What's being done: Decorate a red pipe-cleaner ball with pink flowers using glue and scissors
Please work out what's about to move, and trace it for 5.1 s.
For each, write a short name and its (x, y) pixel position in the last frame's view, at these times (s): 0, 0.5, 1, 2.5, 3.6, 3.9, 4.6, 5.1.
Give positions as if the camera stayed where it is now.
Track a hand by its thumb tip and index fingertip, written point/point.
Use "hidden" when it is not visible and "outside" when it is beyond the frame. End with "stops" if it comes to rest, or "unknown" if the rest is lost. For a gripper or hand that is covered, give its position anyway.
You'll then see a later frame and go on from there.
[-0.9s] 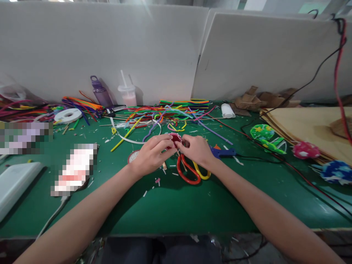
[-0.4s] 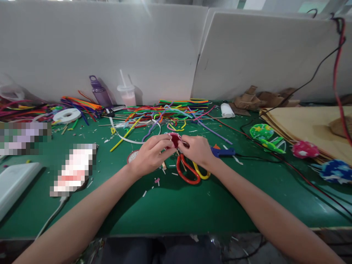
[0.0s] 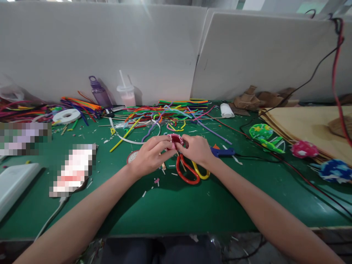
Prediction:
red pipe-cleaner ball with pink flowers: (174, 141) (175, 140) (172, 144) (171, 144) (172, 144) (172, 143) (171, 139) (174, 133)
left hand: (173, 152)/(177, 152) (165, 138)/(164, 136) (165, 143)/(163, 139) (163, 140)/(163, 141) (164, 142)/(164, 146) (165, 143)/(165, 144) (166, 142)/(164, 135) (172, 141)/(172, 151)
right hand: (177, 143)/(183, 146) (179, 140)/(184, 146) (179, 143)/(182, 148) (177, 145)/(179, 148) (179, 143)/(182, 147) (179, 143)/(182, 148) (179, 142)/(182, 146) (182, 136)/(187, 143)

